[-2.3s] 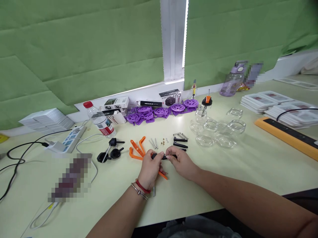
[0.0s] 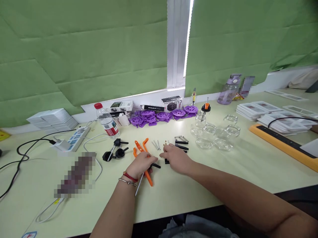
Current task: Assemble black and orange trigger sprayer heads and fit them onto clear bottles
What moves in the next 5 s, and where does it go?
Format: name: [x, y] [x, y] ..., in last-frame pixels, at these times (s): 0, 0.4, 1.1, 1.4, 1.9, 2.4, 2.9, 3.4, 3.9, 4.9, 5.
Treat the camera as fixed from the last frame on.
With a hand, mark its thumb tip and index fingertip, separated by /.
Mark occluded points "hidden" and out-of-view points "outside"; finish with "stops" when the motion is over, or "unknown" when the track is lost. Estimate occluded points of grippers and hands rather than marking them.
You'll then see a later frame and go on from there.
black sprayer head with metal nozzle: [148, 162] [149, 161] [150, 160] [141, 160] [143, 159] [143, 159] [143, 159] [143, 159] [145, 158] [150, 156] [142, 158]
orange trigger lever: [149, 178] [150, 179] [151, 176] [148, 173] [142, 167] [142, 167] [142, 167] [142, 167] [143, 168] stops
black pump tube: [168, 161] [168, 161] [175, 159] [179, 156] [179, 156] [181, 156] [181, 154] [176, 153] [177, 153] stops
small metal coil spring: hidden hidden hidden hidden hidden hidden [176, 156] [169, 166] stops
left hand: [159, 158]/[154, 162] [160, 156]/[153, 162] [154, 152]/[147, 158] [165, 156]/[165, 158] [173, 161]/[171, 164] [172, 160]/[170, 165] [167, 161]/[166, 165] [163, 164]/[166, 168] [161, 163]/[159, 166] [149, 152]/[149, 157] [167, 178]/[164, 174]
right hand: [170, 158]/[164, 160] [177, 150]/[171, 151] [182, 161]/[182, 162] [184, 154]/[184, 154] [185, 155]/[183, 155] [187, 154]/[187, 155] [187, 154]/[188, 155] [179, 155]/[176, 158] [164, 157]/[159, 157] [151, 156]/[150, 158] [151, 157]/[150, 159]

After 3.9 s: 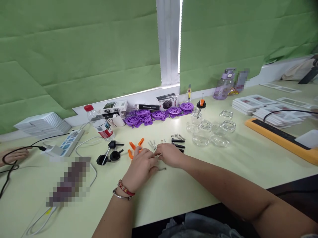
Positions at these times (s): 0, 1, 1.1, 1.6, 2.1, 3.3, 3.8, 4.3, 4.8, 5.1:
orange trigger lever: [138, 171] [139, 174] [138, 173] [133, 171] [129, 171] [129, 171] [129, 171] [129, 171] [129, 171] [131, 176]
left hand: [157, 165]/[155, 168] [144, 154]/[144, 159] [163, 180]/[160, 176] [160, 178]/[163, 181] [163, 169]/[161, 173] [170, 171]/[167, 171] [170, 172]/[166, 172] [164, 165]/[160, 167] [128, 150]/[129, 157] [141, 158]/[135, 162]
right hand: [160, 157]/[155, 157] [147, 157]/[146, 159] [147, 158]/[147, 160] [148, 157]/[147, 160] [155, 148]/[155, 150] [187, 140]/[183, 141] [178, 137]/[176, 140] [180, 135]/[174, 133] [180, 137]/[174, 137] [178, 134]/[173, 133]

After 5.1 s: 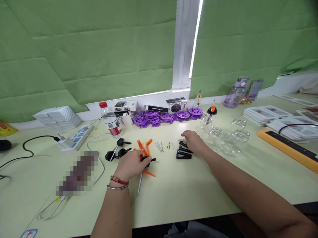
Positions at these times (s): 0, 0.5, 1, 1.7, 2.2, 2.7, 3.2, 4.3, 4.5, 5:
black sprayer head with metal nozzle: [145, 161] [150, 162] [156, 161] [162, 169] [152, 155] [157, 153] [172, 139] hidden hidden hidden
orange trigger lever: [148, 173] [150, 180] [153, 174] [157, 166] [144, 169] [152, 167] [144, 157] [142, 159] stops
left hand: [149, 157]/[143, 161] [147, 168]/[149, 157] [154, 165]/[157, 162] [157, 174]/[168, 171] [150, 161]/[156, 152] [159, 159]/[163, 151] [144, 150]/[142, 147] [121, 148]/[122, 149] [122, 146]/[122, 149] [124, 145]/[120, 145]
right hand: [187, 138]/[181, 137] [160, 162]/[159, 166] [163, 170]/[164, 161] [165, 160]/[169, 162] [160, 154]/[158, 156] [156, 154]/[157, 152] [174, 141]/[174, 137] [215, 146]/[214, 142] [219, 149]/[217, 147] [233, 124]/[234, 118]

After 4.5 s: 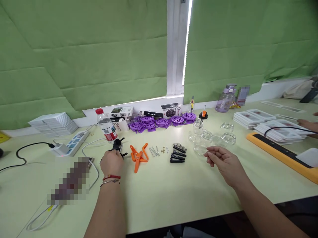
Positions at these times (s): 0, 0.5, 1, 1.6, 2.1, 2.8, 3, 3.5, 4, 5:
black and orange trigger sprayer head: [203, 114] [203, 114] [204, 114] [215, 89] [157, 161] [144, 159] [143, 158] [145, 158] [145, 158] [138, 155]
clear plastic bottle: hidden [199, 127] [198, 127] [197, 101] [177, 138] [147, 195] [146, 191] [147, 190] [147, 189] [145, 183]
left hand: [118, 152]/[118, 154] [120, 151]/[116, 151] [125, 144]/[124, 152] [136, 148]/[131, 141] [164, 172]/[159, 146] [141, 153]/[151, 155] [139, 150]/[150, 153] [142, 151]/[151, 153] [142, 151]/[152, 153] [134, 148]/[144, 150]
right hand: [208, 152]/[208, 150] [221, 128]/[222, 123] [200, 115]/[201, 111] [214, 94]/[216, 79] [158, 167]/[152, 159] [163, 145]/[165, 151] [163, 146]/[163, 147] [163, 146]/[163, 150] [164, 146]/[165, 149] [167, 157]/[165, 160]

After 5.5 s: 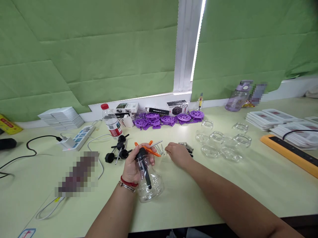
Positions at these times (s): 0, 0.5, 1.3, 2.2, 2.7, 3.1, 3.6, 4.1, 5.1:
clear plastic bottle: [149, 181] [161, 157] [161, 153] [162, 161] [237, 168] [244, 170] [230, 154] [219, 140] hidden
clear plastic bottle: [212, 145] [212, 145] [212, 145] [212, 145] [212, 145] [212, 145] [205, 142] [199, 139] [205, 135]
clear plastic bottle: [235, 149] [235, 149] [235, 149] [235, 149] [235, 149] [235, 149] [230, 138] [227, 130] hidden
clear plastic bottle: [236, 134] [236, 134] [236, 134] [236, 134] [236, 134] [236, 134] [238, 130] [240, 127] [243, 129]
left hand: [139, 146]/[149, 148] [141, 144]/[141, 139] unknown
right hand: [169, 150]/[168, 154] [167, 149]/[162, 151] [167, 167]/[160, 148] [166, 164]/[162, 147] [227, 176]/[246, 167] [238, 177]/[252, 162] unknown

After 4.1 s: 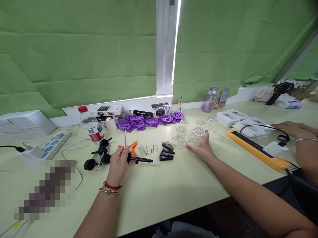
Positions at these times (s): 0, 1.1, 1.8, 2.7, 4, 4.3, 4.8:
black and orange trigger sprayer head: [129, 158] hidden [131, 157] [143, 166] [145, 165] stops
right hand: [188, 145]/[208, 130] [179, 138]/[185, 122] [150, 158]/[152, 168] [156, 167]/[155, 167] [156, 165]/[155, 162] stops

